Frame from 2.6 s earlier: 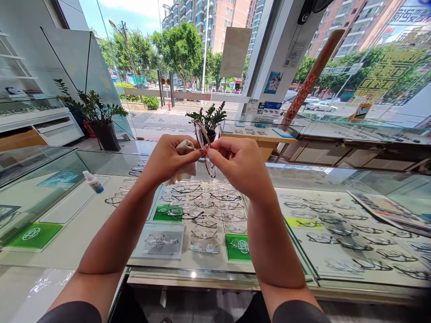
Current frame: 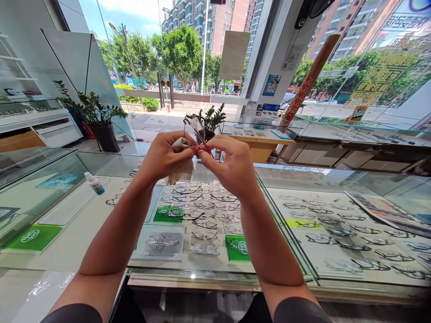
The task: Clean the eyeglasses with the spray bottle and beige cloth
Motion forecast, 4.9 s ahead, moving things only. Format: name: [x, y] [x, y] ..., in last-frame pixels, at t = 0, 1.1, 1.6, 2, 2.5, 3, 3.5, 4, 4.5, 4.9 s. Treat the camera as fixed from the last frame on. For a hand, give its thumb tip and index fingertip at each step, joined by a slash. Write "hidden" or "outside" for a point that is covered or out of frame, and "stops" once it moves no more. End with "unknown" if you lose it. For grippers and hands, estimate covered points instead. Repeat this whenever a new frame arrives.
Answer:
thin-framed eyeglasses: [198, 142] [200, 136] [199, 136] [211, 138] [212, 133] [205, 130] [201, 128] [205, 124] [201, 128] [184, 120]
beige cleaning cloth: [181, 161] [186, 164] [186, 164] [186, 163] [185, 163] [183, 158] [180, 155] [177, 158] [178, 152] [170, 153]
left hand: [198, 150]/[195, 152] [204, 147]/[196, 148] [200, 148]/[194, 149] [196, 141]/[189, 151] [207, 136]/[196, 144] [209, 141]/[198, 143] [196, 139]/[191, 142] [198, 134]/[191, 141] [195, 138]/[191, 146] [179, 126]/[180, 136]
right hand: [201, 152]/[199, 159] [204, 148]/[202, 155] [203, 149]/[202, 157] [210, 138]/[203, 147] [214, 137]/[204, 144] [204, 145]/[201, 142] [236, 126]/[232, 123] [218, 137]/[214, 131] [202, 146]/[198, 140] [206, 142]/[205, 154]

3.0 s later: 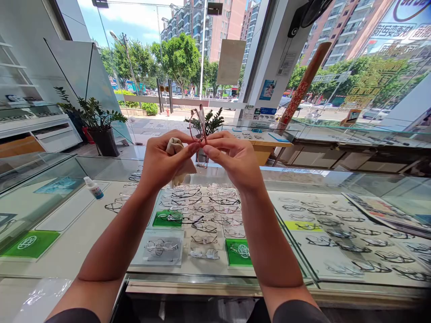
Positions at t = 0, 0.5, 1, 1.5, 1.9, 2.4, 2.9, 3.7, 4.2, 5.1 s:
thin-framed eyeglasses: [203, 135] [199, 132] [203, 128] [199, 133] [182, 126] [195, 129] [201, 140] [205, 147] [208, 143] [218, 143]
beige cleaning cloth: [181, 161] [179, 159] [176, 162] [176, 156] [169, 157] [174, 154] [180, 163] [175, 160] [176, 164] [178, 166]
left hand: [206, 145]/[196, 147] [194, 143]/[190, 146] [196, 138]/[189, 145] [194, 142]/[189, 150] [177, 131]/[178, 140] [191, 137]/[189, 143] [195, 142]/[195, 148] [190, 158]/[191, 158] [190, 150]/[189, 153] [185, 147]/[182, 156]
right hand: [202, 149]/[199, 146] [232, 130]/[228, 128] [215, 141]/[211, 136] [200, 150]/[196, 144] [204, 146]/[203, 158] [186, 158]/[185, 142] [194, 156]/[188, 154] [202, 160]/[191, 164] [203, 160]/[188, 156] [207, 156]/[194, 161]

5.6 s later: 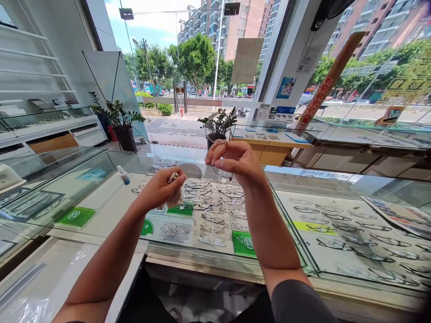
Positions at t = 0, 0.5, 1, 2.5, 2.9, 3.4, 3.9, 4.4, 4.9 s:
thin-framed eyeglasses: [222, 154] [216, 170] [218, 173] [204, 178] [210, 174] [214, 172] [210, 174] stops
beige cleaning cloth: [175, 190] [164, 204] [156, 213] stops
small spray bottle: [123, 175] [123, 175] [122, 175] [193, 179] [189, 177] [170, 162] [124, 169] [126, 171] [132, 172]
left hand: [187, 176]/[179, 186] [172, 202]/[171, 198] [133, 176]/[125, 172] [197, 169]/[193, 188] [192, 166]/[191, 187] [162, 149]/[170, 161] [138, 156]/[136, 155] [135, 162]/[131, 164] [126, 166]/[117, 162]
right hand: [213, 164]/[215, 167] [208, 181]/[212, 183] [213, 180]/[214, 183] [202, 180]/[198, 191] [209, 174]/[202, 181] [214, 171]/[206, 177] [213, 172]/[207, 178] stops

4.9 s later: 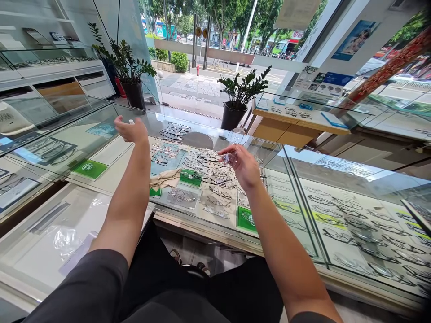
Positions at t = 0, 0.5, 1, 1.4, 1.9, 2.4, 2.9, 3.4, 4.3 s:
beige cleaning cloth: [164, 179] [164, 179] [164, 179] [170, 177] [207, 163] [217, 171] [223, 169] [222, 172] [220, 175]
left hand: [134, 124]/[123, 118] [188, 151]/[184, 149] [181, 170]/[175, 166] [181, 171]/[177, 168] [200, 148]/[191, 148] [217, 152]/[210, 150] [228, 157]/[222, 158] [229, 153]/[227, 164] [230, 151]/[227, 160]

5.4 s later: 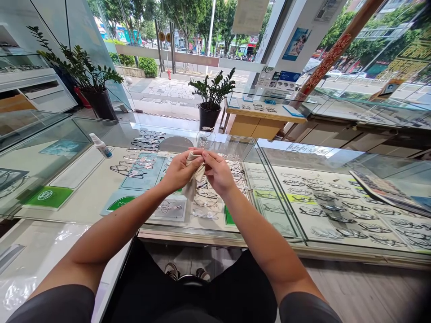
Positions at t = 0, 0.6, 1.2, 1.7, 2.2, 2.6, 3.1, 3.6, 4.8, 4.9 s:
thin-framed eyeglasses: [203, 148] [203, 149] [197, 151] [196, 153] [198, 152] [198, 152] [194, 155] [197, 151] [193, 153] [193, 153]
beige cleaning cloth: [191, 177] [189, 164] [187, 159] [187, 162] [189, 162] [191, 160] [185, 164] [190, 157] [184, 161] [187, 159]
left hand: [207, 159]/[207, 158] [192, 143]/[192, 156] [180, 130]/[194, 139] [184, 135]/[197, 143] [197, 149]/[194, 150] [199, 154]/[197, 152] [200, 151]/[193, 156] [198, 150]/[197, 145] [193, 143]/[196, 154] [193, 144]/[198, 150]
right hand: [202, 152]/[194, 153] [213, 145]/[207, 151] [199, 155]/[195, 161] [195, 157]/[190, 164] [196, 157]/[194, 166] [198, 157]/[195, 165] [192, 160]/[191, 171] [197, 155]/[195, 165] [192, 160]/[193, 171] [194, 157]/[195, 169]

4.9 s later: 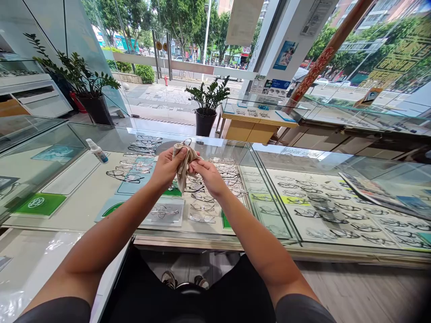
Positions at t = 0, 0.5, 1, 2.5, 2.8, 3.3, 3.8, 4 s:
thin-framed eyeglasses: [190, 157] [188, 159] [192, 157] [194, 156] stops
beige cleaning cloth: [183, 163] [180, 165] [186, 162] [187, 162] [176, 167] [175, 170] [176, 174] [174, 179]
left hand: [190, 148]/[194, 154] [192, 151]/[190, 158] [196, 162]/[195, 153] [182, 143]/[186, 149] [178, 141]/[176, 146] [185, 151]/[180, 154] [187, 156]/[183, 160] [188, 162]/[181, 166]
right hand: [190, 161]/[191, 173] [187, 167]/[187, 177] [194, 161]/[193, 171] [197, 157]/[196, 166] [204, 152]/[203, 163] stops

